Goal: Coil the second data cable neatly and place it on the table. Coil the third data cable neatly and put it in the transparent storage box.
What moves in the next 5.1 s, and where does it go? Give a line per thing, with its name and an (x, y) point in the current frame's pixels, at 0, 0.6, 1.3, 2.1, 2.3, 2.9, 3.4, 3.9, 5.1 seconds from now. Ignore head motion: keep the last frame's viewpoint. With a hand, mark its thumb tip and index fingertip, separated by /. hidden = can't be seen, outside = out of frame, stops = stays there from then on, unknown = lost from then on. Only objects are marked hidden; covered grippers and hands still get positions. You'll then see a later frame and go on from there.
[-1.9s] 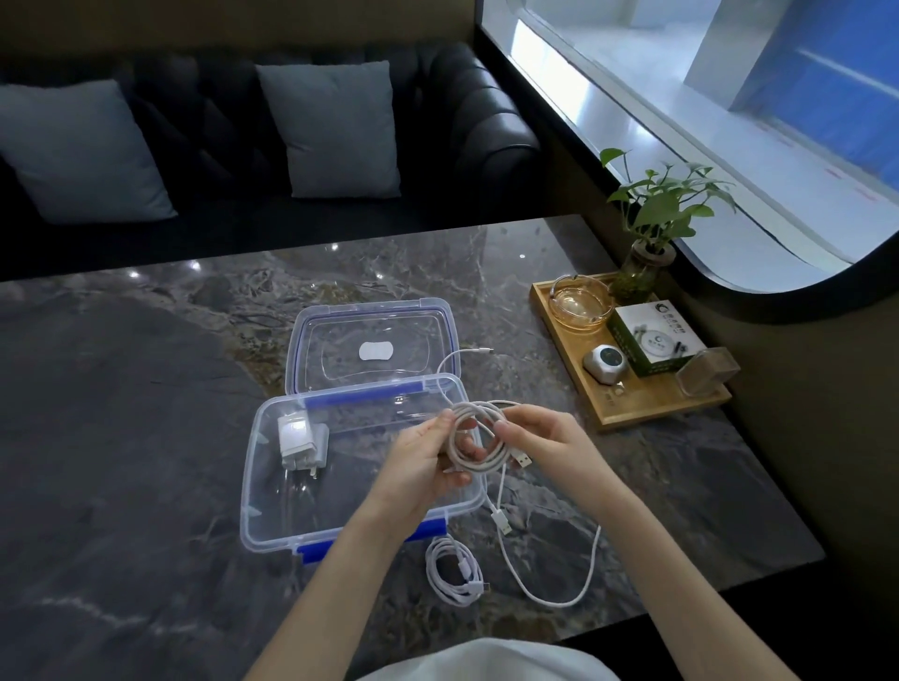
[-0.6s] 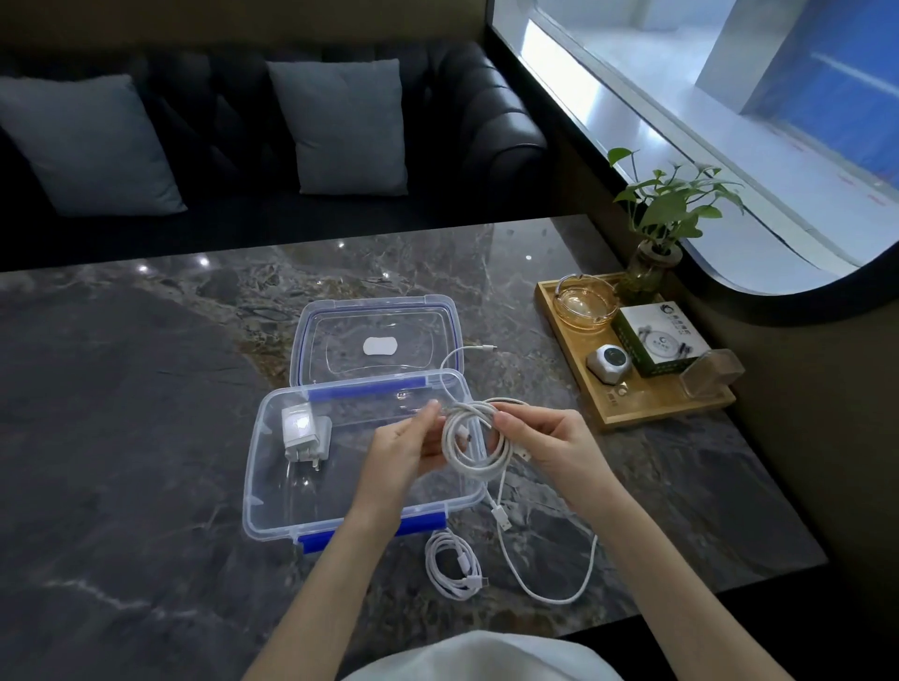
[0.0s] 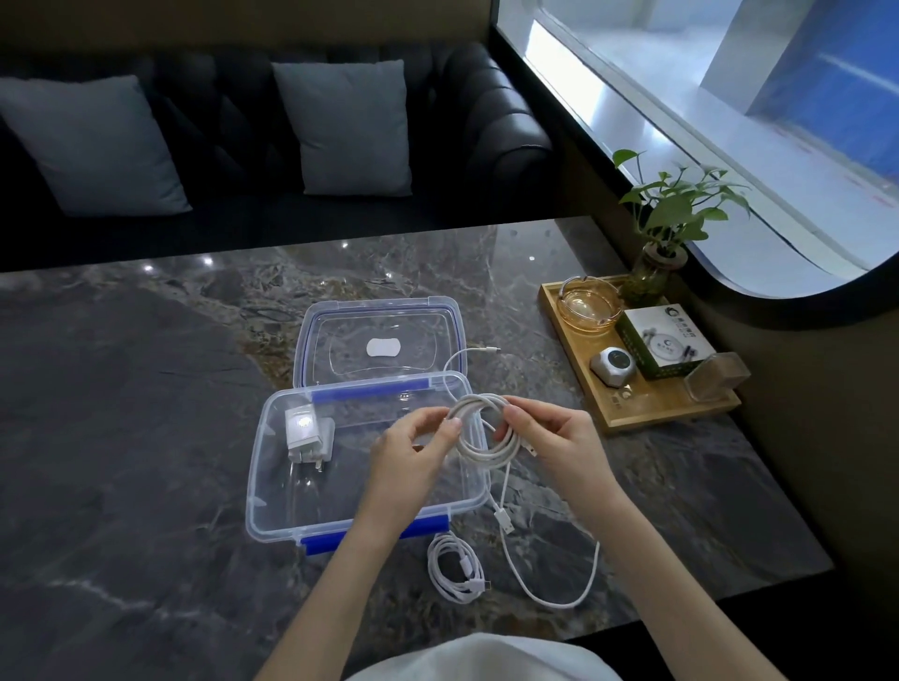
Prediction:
white USB cable: (483, 430) (473, 454) (457, 467) (385, 601) (390, 589) (400, 587) stops
white USB cable: (530, 527) (530, 527) (530, 527) (530, 527) (530, 527) (530, 527) (556, 503) (575, 493) (521, 438)
left hand: (457, 415)/(458, 402) (451, 426)/(477, 433) (436, 442)/(459, 450) (363, 581)/(363, 584) (364, 570)/(363, 562) (400, 547)/(391, 554) (517, 511)/(525, 503) (540, 490)/(543, 481) (485, 300)/(534, 310)
right hand: (505, 415)/(490, 400) (498, 406)/(480, 448) (479, 434)/(462, 455) (398, 571)/(407, 562) (406, 561)/(408, 554) (455, 546)/(450, 534) (607, 569)/(607, 549) (598, 524)/(595, 502) (506, 459)/(507, 496)

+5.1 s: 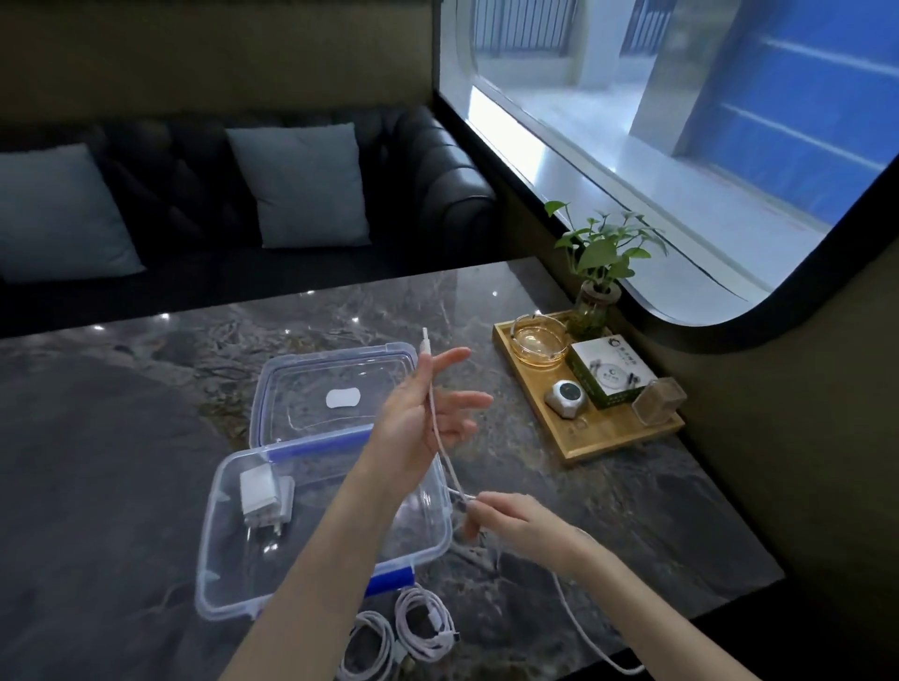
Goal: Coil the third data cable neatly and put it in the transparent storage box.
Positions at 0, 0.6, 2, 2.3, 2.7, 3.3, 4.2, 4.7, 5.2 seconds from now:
white USB cable: (457, 484) (492, 520) (485, 502) (457, 488) (410, 441) (463, 479) (378, 420) (420, 447) (385, 436)
left hand: (427, 350)/(473, 357) (443, 430)/(482, 447) (443, 436)/(480, 456) (427, 419)/(470, 433) (392, 378)/(438, 380) (463, 457)/(493, 494) (391, 353)/(458, 373) (437, 417)/(460, 458) (377, 386)/(407, 386)
right hand: (463, 503)/(467, 540) (460, 403)/(453, 431) (458, 436)/(466, 449) (439, 429)/(444, 438) (438, 496)/(426, 458) (473, 425)/(499, 443) (416, 532)/(459, 570) (442, 410)/(436, 436) (416, 464)/(399, 469)

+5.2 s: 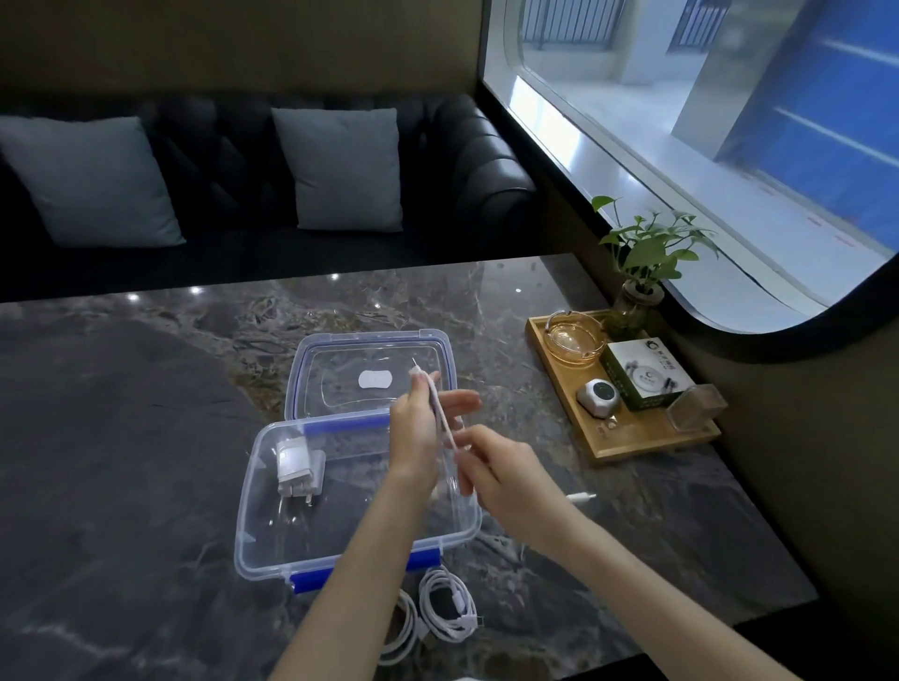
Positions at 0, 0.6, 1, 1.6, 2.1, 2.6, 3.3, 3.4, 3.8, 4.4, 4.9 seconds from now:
white USB cable: (441, 416) (448, 425) (450, 443) (445, 450) (452, 458) (459, 442) (456, 461) (459, 459) (468, 460) (460, 461) (471, 464)
left hand: (420, 369)/(447, 371) (443, 391)/(494, 388) (444, 401)/(479, 411) (412, 410)/(437, 433) (421, 423)/(448, 454) (424, 399)/(444, 439) (429, 415)/(441, 450) (434, 414)/(447, 451) (442, 416)/(462, 450) (433, 433)/(451, 421) (448, 440)/(468, 432)
right hand: (456, 448)/(439, 452) (514, 429)/(499, 426) (465, 446)/(453, 444) (454, 448)/(462, 432) (460, 423)/(457, 406) (497, 410)/(504, 405) (470, 464)/(464, 430) (459, 458)/(462, 425) (457, 434)/(454, 404) (472, 432)/(466, 432) (474, 428)/(468, 428)

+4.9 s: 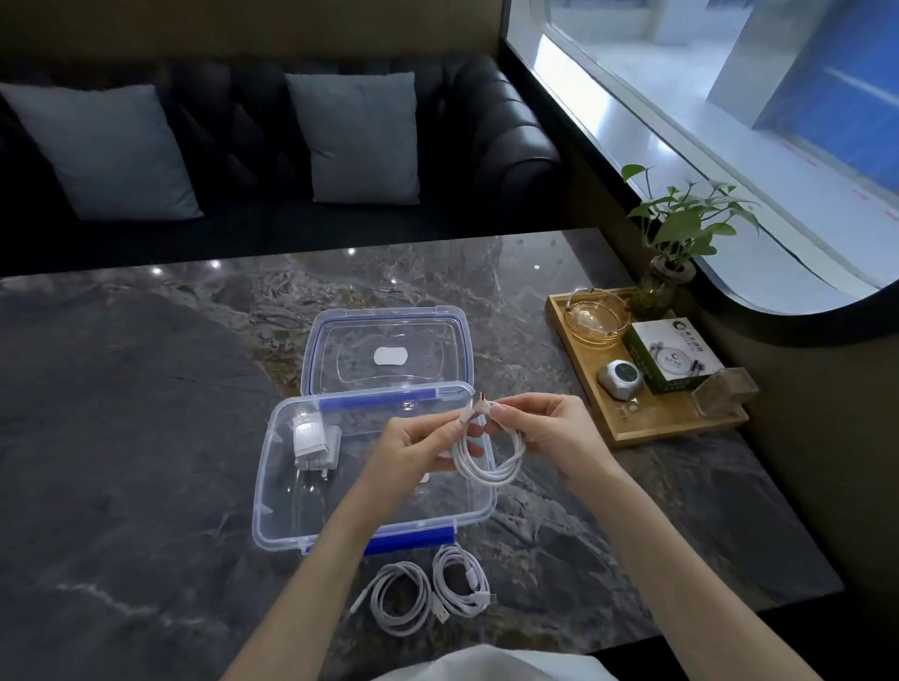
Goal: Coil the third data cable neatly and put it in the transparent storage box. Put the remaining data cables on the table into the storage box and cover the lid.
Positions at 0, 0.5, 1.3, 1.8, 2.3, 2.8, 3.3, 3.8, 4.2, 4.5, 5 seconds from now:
white USB cable: (402, 598) (402, 598) (402, 598) (402, 598) (402, 598) (402, 598) (406, 598) (409, 611) (405, 547) (398, 486) (407, 499)
pinkish-white USB cable: (461, 580) (461, 580) (461, 580) (461, 580) (461, 580) (461, 580) (459, 578) (472, 590) (495, 522) (453, 433) (424, 442)
white USB cable: (487, 445) (465, 453) (378, 455) (379, 458) (374, 453) stops
left hand: (464, 421)/(485, 413) (446, 426)/(452, 396) (358, 427)/(362, 421) (359, 425)/(364, 426) (371, 429)/(379, 415) (398, 574)/(390, 577) (394, 580)/(381, 557) (396, 581)/(394, 569) (383, 525)/(380, 528) (386, 462)/(381, 473) (383, 482)/(375, 480)
right hand: (491, 409)/(485, 409) (482, 422)/(471, 420) (391, 448)/(393, 445) (393, 452)/(396, 452) (419, 441)/(416, 436) (492, 551)/(518, 561) (459, 570)/(477, 559) (474, 580)/(486, 571) (492, 520)/(503, 507) (458, 427)/(467, 422) (440, 427)/(436, 426)

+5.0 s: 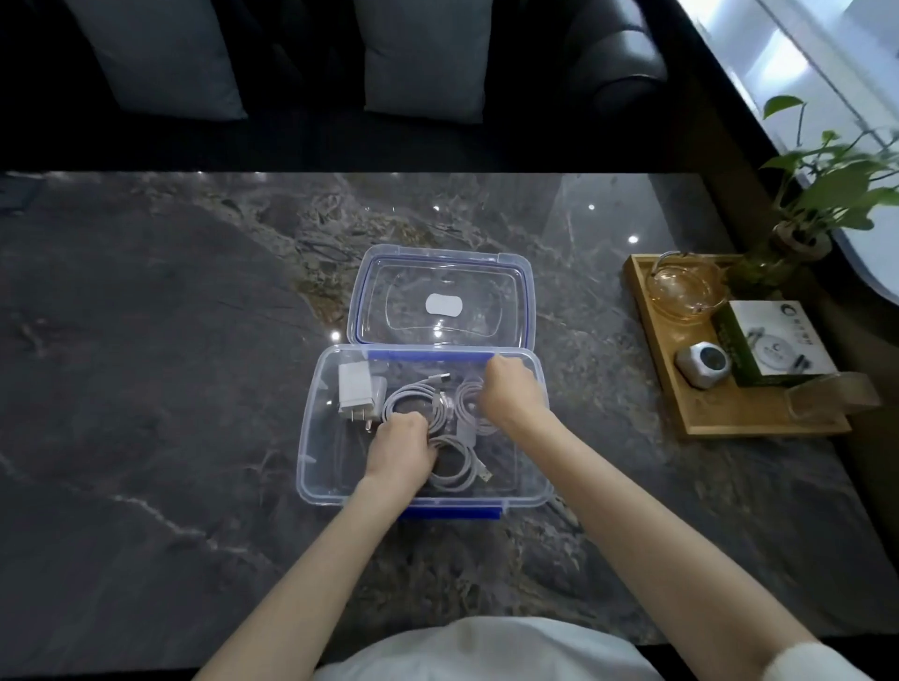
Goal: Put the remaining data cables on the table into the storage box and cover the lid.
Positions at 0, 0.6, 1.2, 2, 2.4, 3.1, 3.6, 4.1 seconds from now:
clear plastic lid with blue seal: (442, 305) (442, 305) (445, 303) (436, 229) (433, 344) (428, 418) stops
left hand: (428, 443)/(419, 438) (420, 370)/(403, 381) (343, 303)/(341, 303) (276, 243)/(330, 291) (317, 334)/(351, 319) (328, 393)/(312, 365) stops
right hand: (495, 394)/(490, 392) (509, 350)/(504, 357) (528, 350)/(544, 363) (566, 273)/(559, 268) (593, 260)/(531, 295) (525, 369)/(525, 343) (466, 348)/(467, 325) (421, 357)/(436, 336)

